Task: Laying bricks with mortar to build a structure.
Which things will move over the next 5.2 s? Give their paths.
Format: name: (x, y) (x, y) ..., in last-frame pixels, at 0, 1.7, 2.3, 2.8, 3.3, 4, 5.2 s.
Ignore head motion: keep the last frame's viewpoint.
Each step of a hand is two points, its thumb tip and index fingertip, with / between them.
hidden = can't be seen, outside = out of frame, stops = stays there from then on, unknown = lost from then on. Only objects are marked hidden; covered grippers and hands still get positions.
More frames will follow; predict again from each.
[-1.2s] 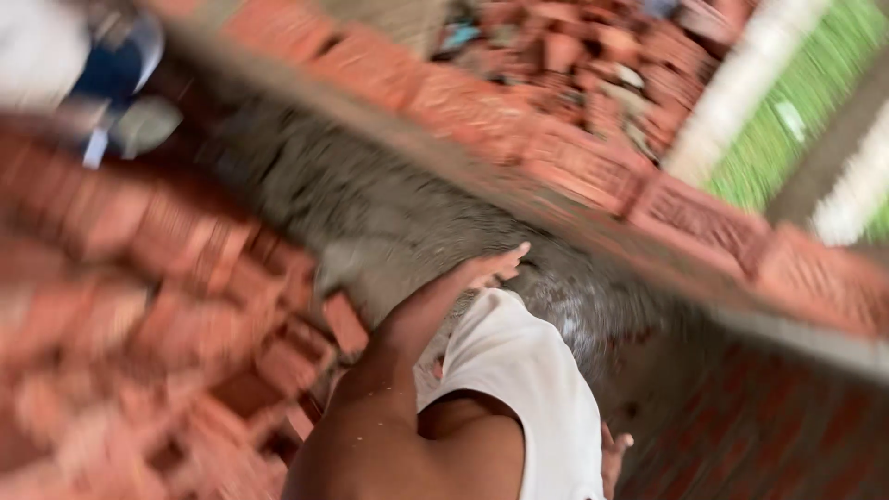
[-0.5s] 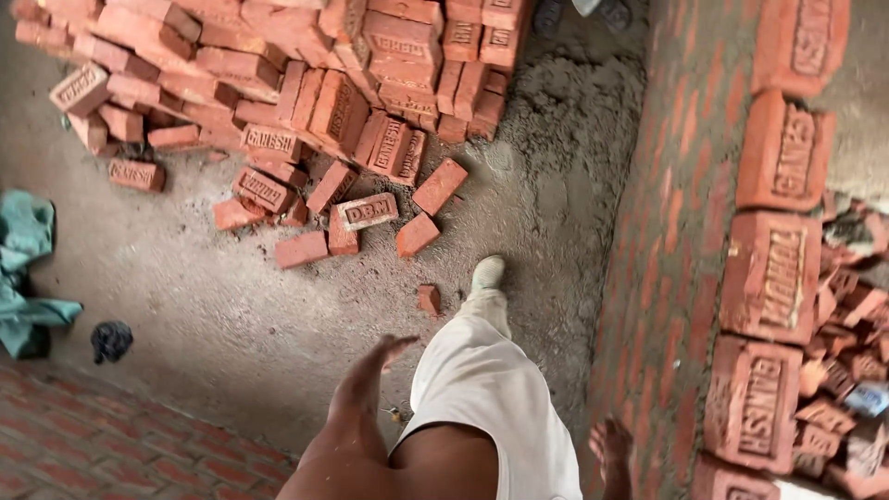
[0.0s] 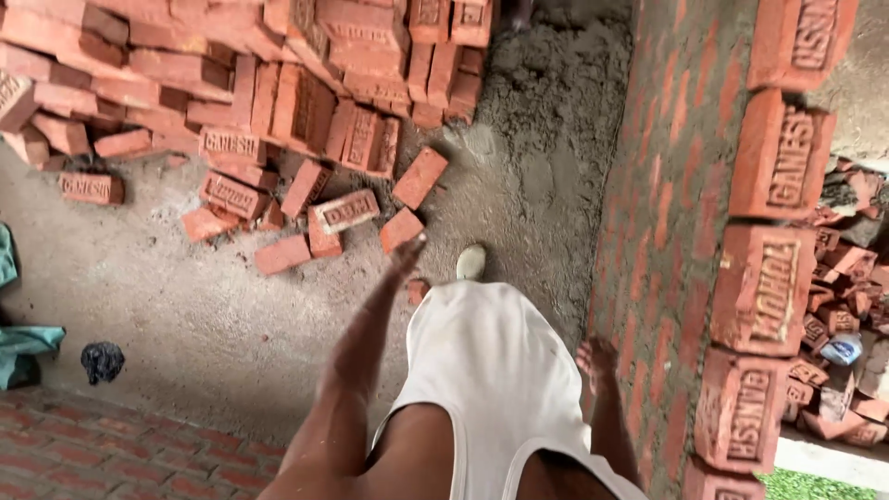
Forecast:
steel trowel with wooden handle: hidden outside (529, 1) (634, 142) (640, 179) (550, 208) (524, 148)
flat wooden block (float): hidden outside outside (659, 101) (580, 201) (520, 167) (512, 193)
left hand: (432, 249)/(428, 243) outside (465, 98)/(480, 92) (563, 173)/(560, 123) (543, 225)/(537, 186) (533, 185)/(526, 184) (520, 209)/(516, 204)
right hand: (591, 321)/(588, 322) (581, 256)/(588, 249) (534, 92)/(527, 74) (594, 190)/(592, 175) (592, 232)/(592, 226) (550, 230)/(549, 244) (531, 169)/(525, 186)

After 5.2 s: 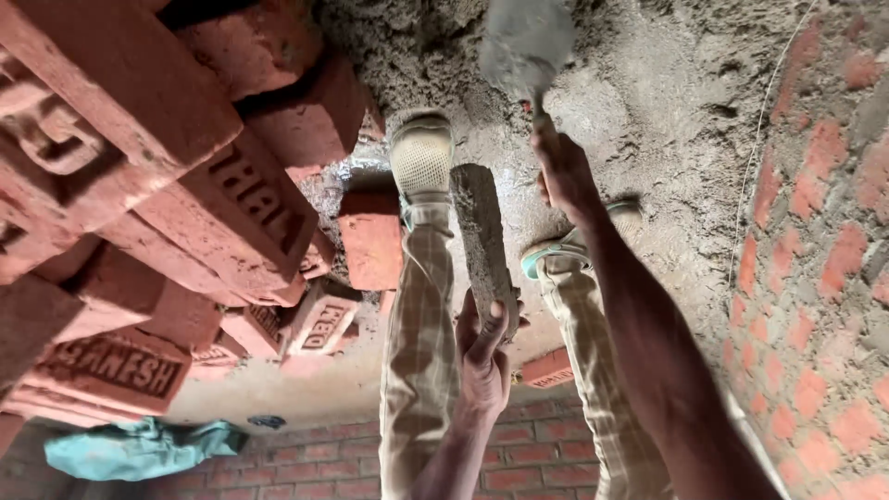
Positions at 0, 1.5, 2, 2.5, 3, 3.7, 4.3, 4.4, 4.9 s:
steel trowel with wooden handle: (528, 56) outside outside outside outside outside outside outside outside
flat wooden block (float): (485, 250) outside outside outside outside outside outside outside outside
left hand: (499, 309)/(495, 276) outside unknown
right hand: (542, 128)/(535, 154) outside outside outside outside outside outside outside outside

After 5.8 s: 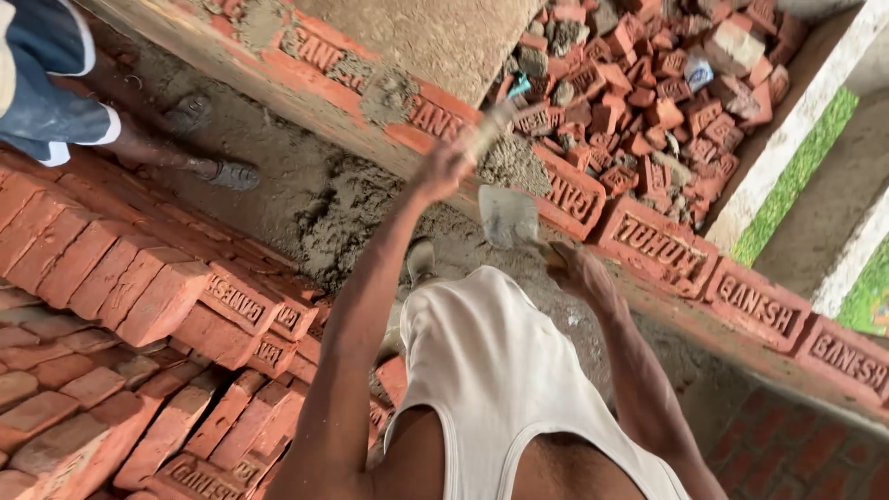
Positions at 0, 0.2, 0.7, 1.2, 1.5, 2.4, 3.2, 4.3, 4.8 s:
steel trowel with wooden handle: (511, 222) (504, 193) (402, 214) (407, 178) (406, 191) (459, 235) (532, 252) (523, 284) (535, 241)
flat wooden block (float): (486, 132) (495, 165) (307, 243) (320, 363) (327, 349) (370, 362) (412, 438) (414, 433) (406, 427)
left hand: (463, 148)/(468, 120) (476, 185)/(484, 158) (300, 259)/(309, 256) (314, 372)/(325, 368) (318, 353)/(328, 348) (360, 368)/(372, 360) (404, 450)/(415, 441) (398, 429)/(407, 419) (399, 447)/(411, 438)
right hand: (549, 268)/(550, 251) (537, 223)/(529, 217) (448, 244)/(442, 231) (439, 213)/(439, 209) (447, 220)/(442, 209) (499, 270)/(494, 254) (568, 282)/(559, 273) (564, 314)/(554, 294) (572, 284)/(566, 263)

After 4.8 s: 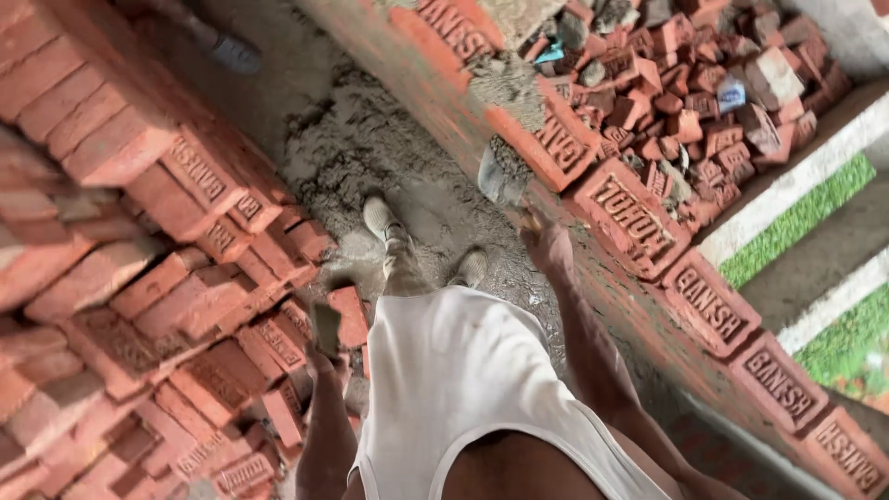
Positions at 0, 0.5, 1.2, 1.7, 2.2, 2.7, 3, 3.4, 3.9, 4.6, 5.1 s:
steel trowel with wooden handle: (504, 178) (600, 194) (609, 231) (459, 273) (432, 247) (411, 228) (373, 220) (430, 244) (533, 265) (626, 224) (596, 253)
flat wooden block (float): (325, 328) (337, 277) (345, 280) (431, 312) (411, 287) (385, 270) (384, 274) (405, 294) (468, 208) (583, 183) (581, 181)
left hand: (311, 343)/(327, 339) (322, 287)/(335, 284) (330, 293)/(340, 285) (424, 323)/(434, 322) (409, 294)/(414, 292) (379, 274)/(390, 276) (379, 284)/(386, 281) (399, 302)/(403, 302) (457, 218)/(456, 204) (586, 182)/(577, 179) (589, 180)/(577, 173)
right hand: (526, 230)/(527, 210) (569, 277)/(577, 258) (580, 291)/(576, 284) (486, 304)/(485, 310) (409, 235)/(410, 228) (427, 247)/(423, 236) (378, 226)/(378, 224) (456, 276)/(451, 263) (518, 334)/(527, 303) (583, 278)/(611, 265) (558, 288)/(577, 282)

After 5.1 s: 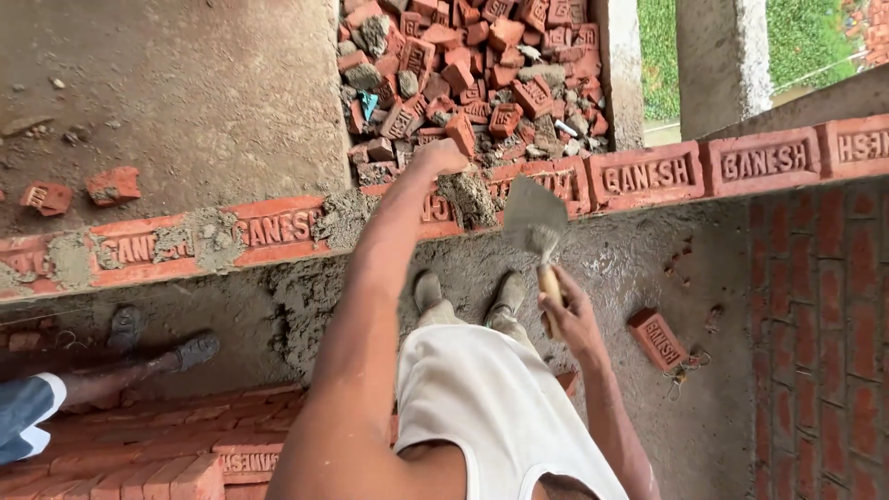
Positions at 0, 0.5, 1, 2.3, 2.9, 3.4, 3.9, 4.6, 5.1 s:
steel trowel with wooden handle: (536, 225) (502, 234) (511, 232) (607, 237) (501, 246) (545, 180) (507, 234) (467, 277) (450, 246)
flat wooden block (float): (458, 169) (480, 219) (465, 286) (439, 259) (393, 322) (391, 235) (476, 167) (351, 307) (478, 435)
left hand: (462, 161)/(448, 168) (474, 251)/(466, 227) (446, 282)/(466, 284) (441, 248)/(451, 232) (381, 343)/(390, 309) (392, 261)/(389, 238) (464, 188)/(462, 164) (355, 334)/(353, 316) (475, 445)/(482, 434)
right hand: (544, 298)/(555, 266) (510, 294)/(512, 263) (518, 320)/(532, 271) (616, 324)/(618, 281) (550, 291)/(530, 264) (570, 272)/(560, 247) (558, 252)/(537, 237) (523, 293)/(504, 268) (498, 252)/(492, 250)

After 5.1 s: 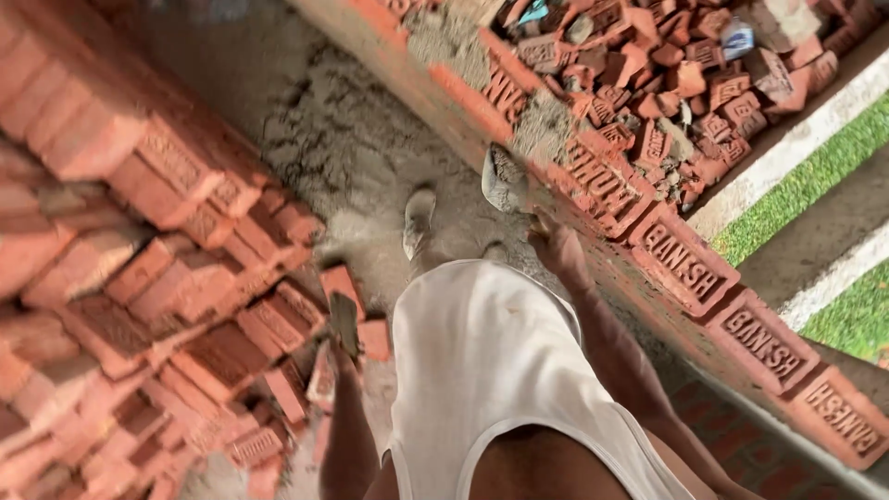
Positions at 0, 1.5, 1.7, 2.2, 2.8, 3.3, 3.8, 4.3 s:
steel trowel with wooden handle: (507, 185) (615, 254) (618, 266) (617, 261) (666, 235) (737, 210) (495, 162) (377, 107)
flat wooden block (float): (343, 324) (383, 349) (371, 333) (371, 319) (358, 321) (335, 284) (356, 208) (378, 194)
left hand: (333, 328)/(346, 327) (375, 352)/(379, 349) (363, 343)/(372, 340) (361, 325)/(369, 323) (346, 328)/(358, 328) (321, 299)/(340, 287) (356, 211)/(375, 216) (377, 198)/(383, 202)
right hand: (533, 230)/(528, 223) (640, 302)/(641, 280) (649, 309)/(645, 293) (646, 297)/(651, 279) (641, 301)/(635, 285) (704, 270)/(694, 251) (494, 220)/(499, 227) (393, 122)/(395, 119)

